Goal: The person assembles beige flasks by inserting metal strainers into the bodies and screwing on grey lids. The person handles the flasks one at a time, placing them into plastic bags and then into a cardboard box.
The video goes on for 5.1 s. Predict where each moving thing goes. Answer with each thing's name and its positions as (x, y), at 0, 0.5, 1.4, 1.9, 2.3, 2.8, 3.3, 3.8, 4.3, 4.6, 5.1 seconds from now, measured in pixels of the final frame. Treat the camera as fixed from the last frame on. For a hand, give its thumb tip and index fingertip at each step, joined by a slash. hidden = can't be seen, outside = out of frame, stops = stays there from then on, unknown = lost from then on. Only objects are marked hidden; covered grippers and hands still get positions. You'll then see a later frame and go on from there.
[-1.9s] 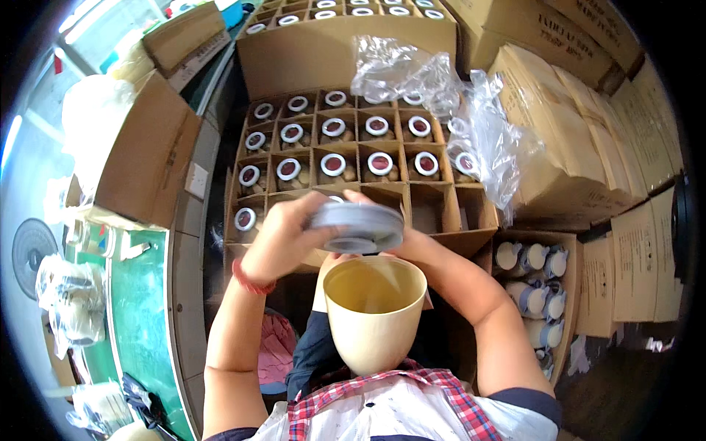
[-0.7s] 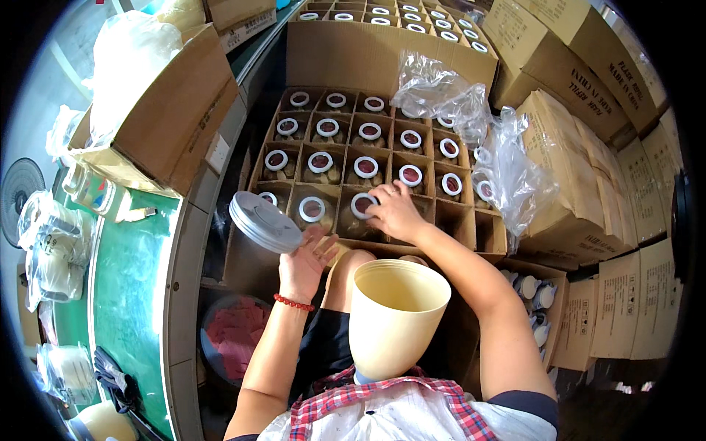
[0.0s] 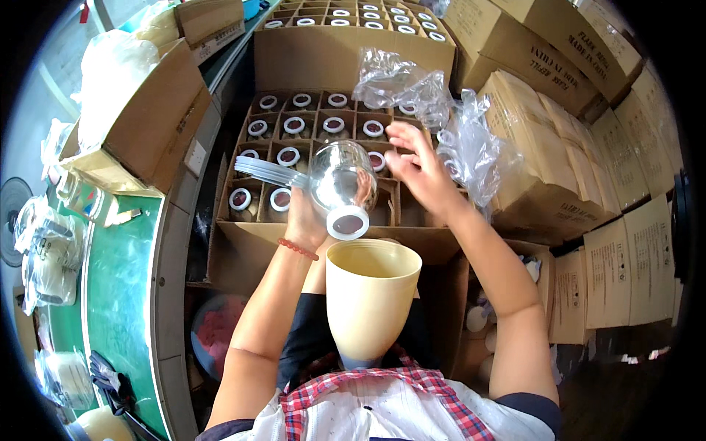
beige flask body: (370, 301) (370, 301) (370, 301) (370, 301) (370, 301) (367, 308) (362, 314) (375, 313) (379, 310) (370, 308) (371, 313)
grey screw lid: (272, 173) (289, 172) (257, 207) (274, 188) (368, 219) (376, 248) (363, 254) (378, 255) (378, 256) (382, 254) (378, 260)
silver flask liner: (343, 185) (368, 209) (364, 262) (370, 261) (370, 261) hidden hidden hidden hidden hidden hidden
left hand: (304, 166)/(343, 159) (359, 210)/(364, 189) (250, 239)/(252, 220) (261, 227)/(255, 204) (317, 219)/(339, 210) (329, 248)/(344, 249) (312, 250)/(334, 256) (362, 274)/(371, 266) (389, 279)/(391, 272) (340, 234)/(361, 235) (352, 271)/(362, 270)
right hand: (386, 169)/(389, 134) (389, 158)/(375, 169) (378, 272)/(373, 250) (372, 196)/(373, 184) (420, 214)/(400, 207) (421, 259)/(407, 255) (395, 264)/(388, 259) (418, 250)/(404, 262) (421, 247)/(400, 267) (427, 245)/(407, 262) (415, 261)/(401, 270)

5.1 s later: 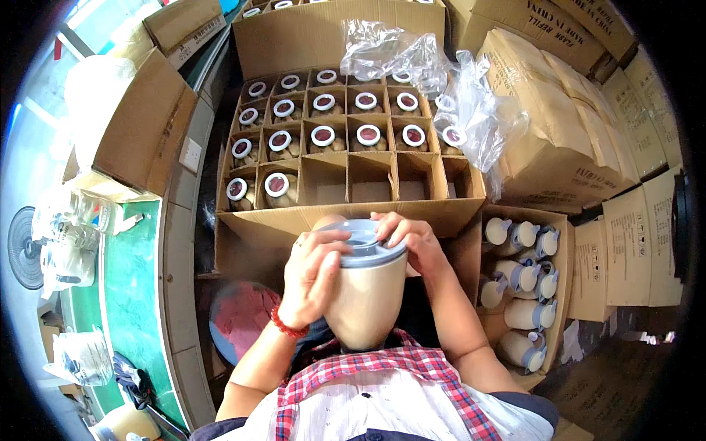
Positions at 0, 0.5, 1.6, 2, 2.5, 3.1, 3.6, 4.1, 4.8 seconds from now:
grey screw lid: (361, 241) (374, 232) (387, 232) (358, 236) (353, 238) (368, 234) (370, 235) (360, 243) (367, 242)
left hand: (332, 256)/(345, 253) (371, 259)/(375, 236) (385, 251)/(387, 240) (320, 243)/(334, 249) (305, 239)/(322, 248) (324, 245)/(340, 245) (321, 248)/(337, 249) (307, 248)/(328, 252) (311, 234)/(331, 237)
right hand: (402, 241)/(390, 250) (373, 185)/(339, 210) (380, 184)/(348, 208) (382, 204)/(367, 213) (383, 221)/(377, 221) (394, 208)/(373, 216) (392, 205)/(373, 215) (397, 217)/(381, 218) (384, 220)/(367, 225)

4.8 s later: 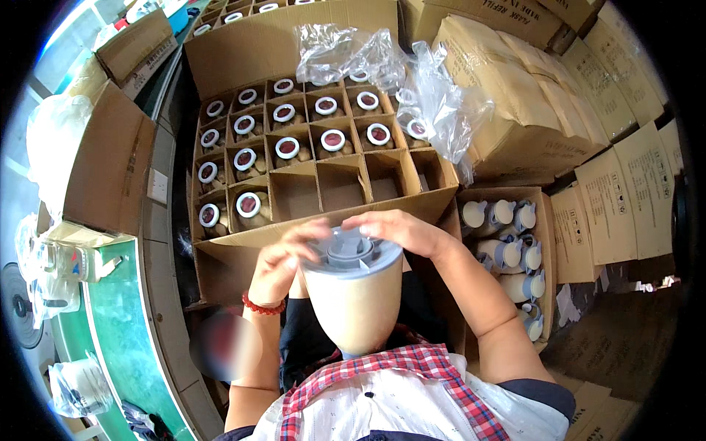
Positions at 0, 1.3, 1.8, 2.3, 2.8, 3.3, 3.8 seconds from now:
beige flask body: (355, 303) (369, 337) (367, 334) (359, 292) (360, 283) (360, 283) (348, 298)
grey screw lid: (351, 250) (419, 327) (410, 318) (365, 234) (356, 223) (356, 223) (342, 238)
clear plastic bag: hidden (462, 134) (462, 134) (469, 128) (420, 126) (385, 147) (356, 238)
left hand: (296, 253)/(316, 252) (346, 323)/(335, 324) (343, 322)/(333, 324) (315, 296)/(314, 308) (329, 187)/(302, 147) (296, 241)/(294, 232) (285, 309)/(285, 306)
right hand: (365, 227)/(348, 233) (444, 336)/(420, 330) (426, 328)/(425, 309) (454, 190)/(453, 177) (416, 130)/(410, 128) (406, 243)/(405, 241) (404, 321)/(403, 319)

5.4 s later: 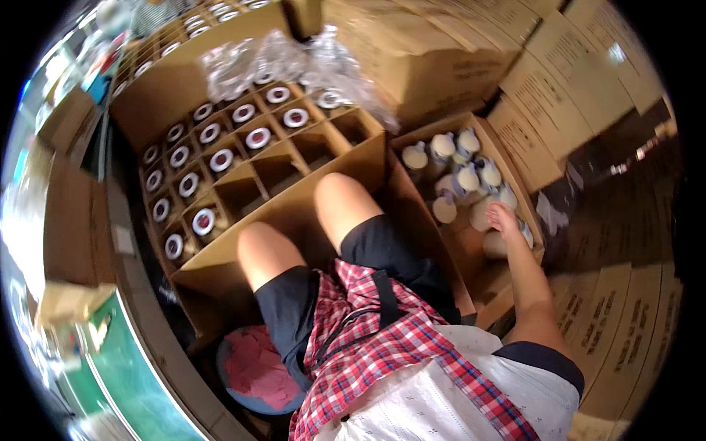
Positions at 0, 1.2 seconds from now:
right hand: (490, 203)/(488, 200) (509, 250)/(524, 249)

